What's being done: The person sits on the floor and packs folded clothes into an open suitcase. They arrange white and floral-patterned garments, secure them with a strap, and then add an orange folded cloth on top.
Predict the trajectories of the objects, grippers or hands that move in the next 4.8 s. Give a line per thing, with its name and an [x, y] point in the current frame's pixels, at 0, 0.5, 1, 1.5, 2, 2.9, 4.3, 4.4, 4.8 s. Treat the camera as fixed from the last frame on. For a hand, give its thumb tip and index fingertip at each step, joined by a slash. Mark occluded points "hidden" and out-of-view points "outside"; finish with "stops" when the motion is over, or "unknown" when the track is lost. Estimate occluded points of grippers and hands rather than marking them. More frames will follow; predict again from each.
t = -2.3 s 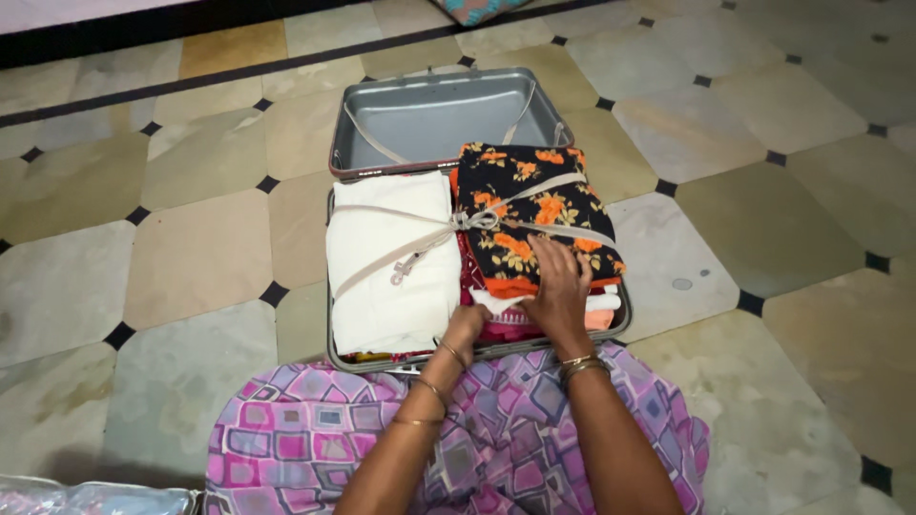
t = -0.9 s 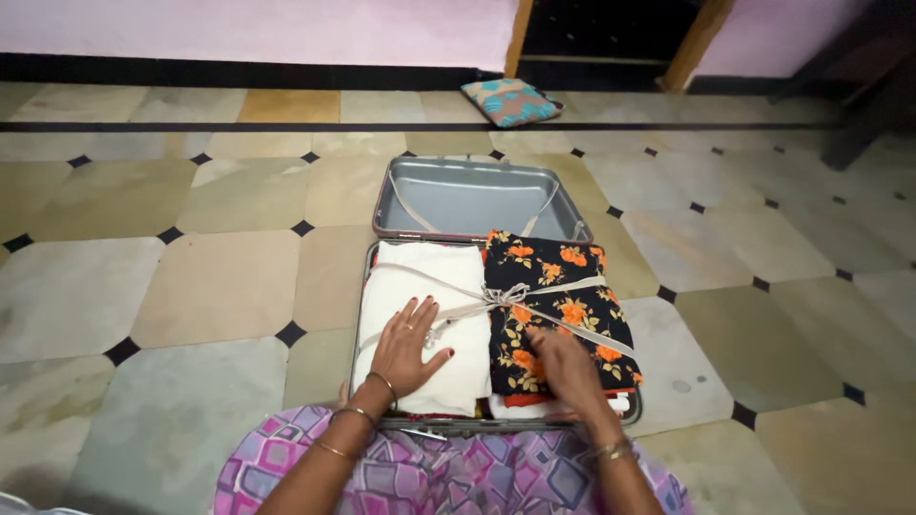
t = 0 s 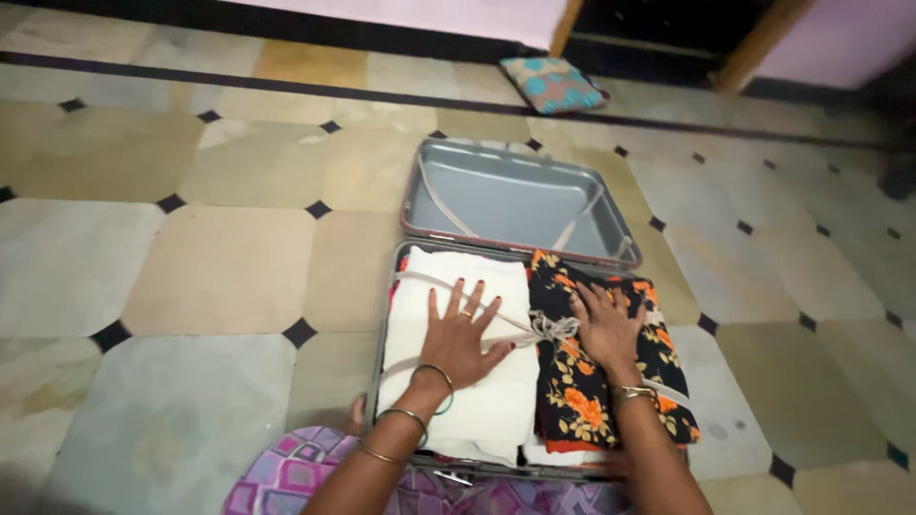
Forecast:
black and orange floral garment: [604, 351] [618, 352] [615, 354] [597, 338] [597, 338] [593, 352] [653, 370] [655, 375] [652, 366]
left hand: [511, 345]/[498, 297] [507, 341]/[497, 299] [506, 336]/[496, 296] [500, 335]/[487, 300] [498, 334]/[459, 286] [491, 328]/[468, 289] [626, 340]/[600, 295] [626, 334]/[594, 292] [625, 346]/[618, 298]
right hand: [574, 302]/[581, 283] [535, 279]/[541, 277] [571, 252]/[572, 249] [470, 266]/[464, 275] [440, 273]/[426, 260] [528, 253]/[538, 246] [649, 351]/[675, 333] [648, 349]/[675, 332] [650, 349]/[679, 340]

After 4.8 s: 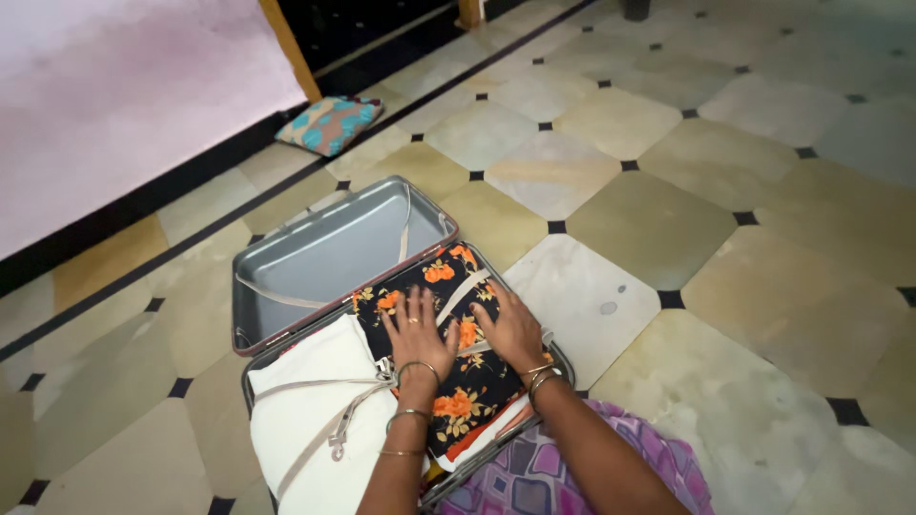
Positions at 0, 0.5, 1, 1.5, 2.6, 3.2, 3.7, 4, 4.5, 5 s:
black and orange floral garment: [444, 340] [441, 338] [450, 344] [446, 336] [452, 345] [461, 338] [463, 336] [459, 334] stops
folded white garment: [323, 415] [323, 415] [323, 415] [323, 415] [323, 415] [323, 415] [323, 415] [323, 415] [323, 415] [325, 448]
left hand: [455, 321]/[425, 288] [447, 349]/[426, 313] [451, 357]/[430, 322] [455, 367]/[431, 333] [413, 351]/[387, 318] [416, 356]/[390, 324] [373, 387]/[346, 355] [349, 421]/[306, 392] [349, 452]/[325, 417] [319, 446]/[288, 422]
right hand: [474, 307]/[494, 280] [448, 356]/[456, 317] [501, 303]/[501, 302] [471, 340]/[487, 301] [501, 309]/[512, 290] [425, 313]/[431, 281] [439, 307]/[448, 277] [441, 319]/[448, 283] [369, 464]/[352, 415] outside

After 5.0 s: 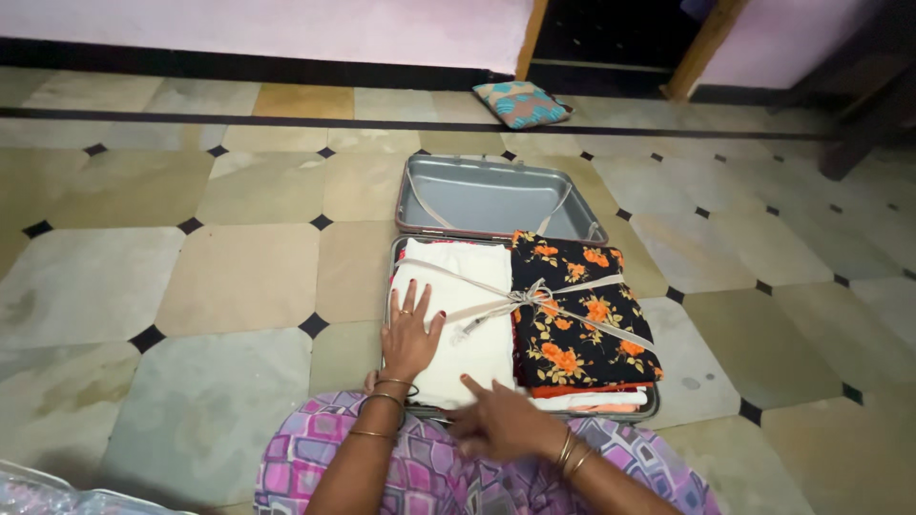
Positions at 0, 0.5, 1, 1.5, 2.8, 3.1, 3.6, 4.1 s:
folded white garment: [452, 320] [442, 318] [447, 327] [450, 329] [456, 293] stops
left hand: [441, 318]/[428, 286] [455, 321]/[434, 284] [475, 351]/[439, 292] [464, 335]/[393, 292] [508, 399]/[519, 334] [495, 374]/[517, 324] [520, 399]/[515, 328] [602, 330]/[605, 288]
right hand: [464, 456]/[454, 439] [442, 276]/[438, 257] [448, 254]/[455, 261] [397, 293]/[396, 283] [528, 386]/[546, 328] [549, 366]/[559, 328] [552, 368]/[564, 334] [598, 335]/[646, 317]

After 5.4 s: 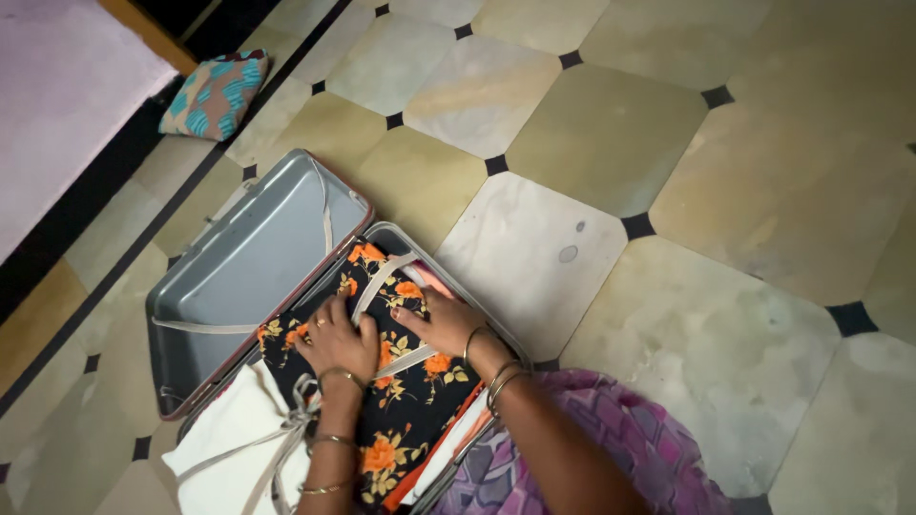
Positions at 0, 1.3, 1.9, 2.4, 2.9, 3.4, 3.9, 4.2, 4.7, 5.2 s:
black and orange floral garment: [384, 365] [382, 362] [378, 359] [376, 363] [375, 367] [394, 372] [404, 350] [387, 351] [373, 331] [373, 331]
folded white garment: [240, 451] [240, 451] [240, 451] [240, 451] [240, 451] [240, 451] [240, 451] [240, 451] [240, 451] [282, 482]
left hand: [366, 312]/[341, 289] [405, 252]/[399, 237] [361, 229]/[374, 241] [350, 238]/[374, 257] [372, 250]/[384, 252] [391, 240]/[388, 242] [357, 340]/[333, 312] [290, 412]/[256, 388] [277, 451]/[229, 430] [259, 486]/[207, 497]
right hand: [396, 314]/[424, 289] [408, 327]/[440, 273] [394, 348]/[398, 299] [399, 340]/[414, 280] [399, 334]/[411, 284] [412, 324]/[427, 261] [417, 314]/[424, 272] [337, 394]/[323, 364] outside/[274, 436] outside/[269, 442]

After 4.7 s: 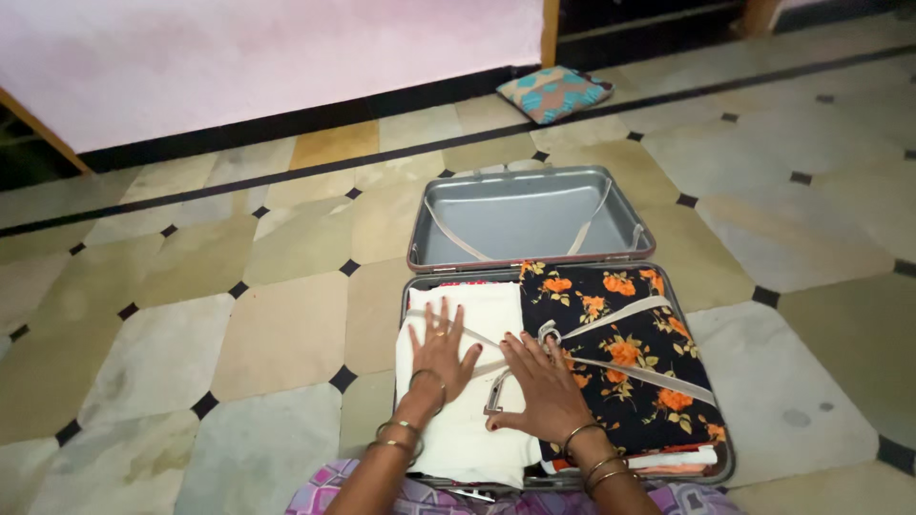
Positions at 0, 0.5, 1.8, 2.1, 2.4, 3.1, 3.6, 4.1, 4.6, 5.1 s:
folded white garment: [464, 379] [462, 370] [484, 363] [491, 367] [490, 369] [467, 360] [460, 369] stops
left hand: [478, 349]/[459, 306] [441, 360]/[395, 334] [446, 365]/[398, 336] [442, 360]/[394, 330] [452, 346]/[408, 318] [445, 345]/[428, 316] [461, 408]/[443, 356] [478, 426]/[474, 379] [478, 414]/[477, 377] [503, 489]/[500, 405]
right hand: [487, 427]/[503, 339] [482, 420]/[490, 339] [419, 311]/[442, 295] [442, 297]/[460, 277] [427, 280]/[438, 270] [373, 467]/[370, 394] outside/[422, 488] [489, 387]/[501, 343] [493, 454]/[484, 410] [533, 449]/[533, 452]

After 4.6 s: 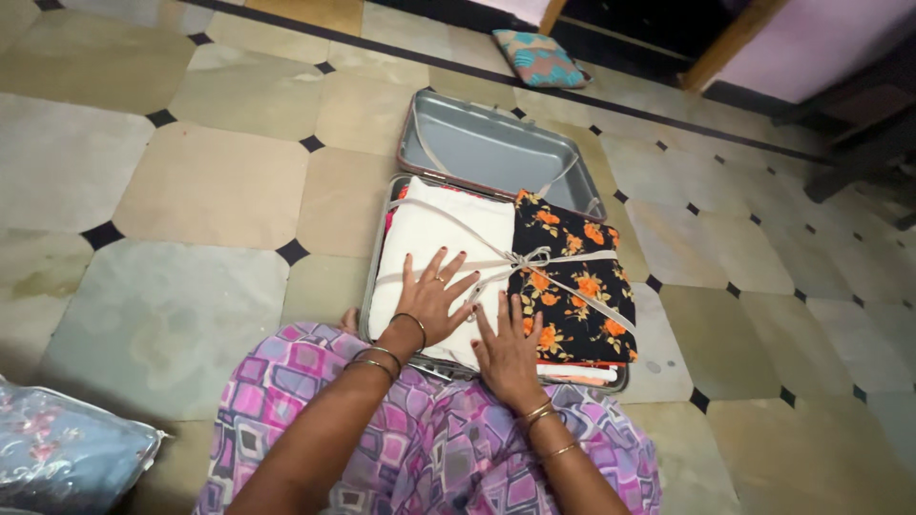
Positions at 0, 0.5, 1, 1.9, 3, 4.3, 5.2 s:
left hand: [472, 305]/[476, 275] [479, 369]/[494, 302] [482, 346]/[497, 295] [484, 281]/[479, 238] [507, 263]/[517, 231] [507, 279]/[508, 230] [553, 395]/[558, 387]
right hand: [474, 341]/[477, 303] [522, 339]/[516, 343] [535, 298]/[544, 269] [529, 305]/[525, 310] [529, 273]/[541, 268] [545, 290]/[533, 296] [534, 277]/[535, 274]

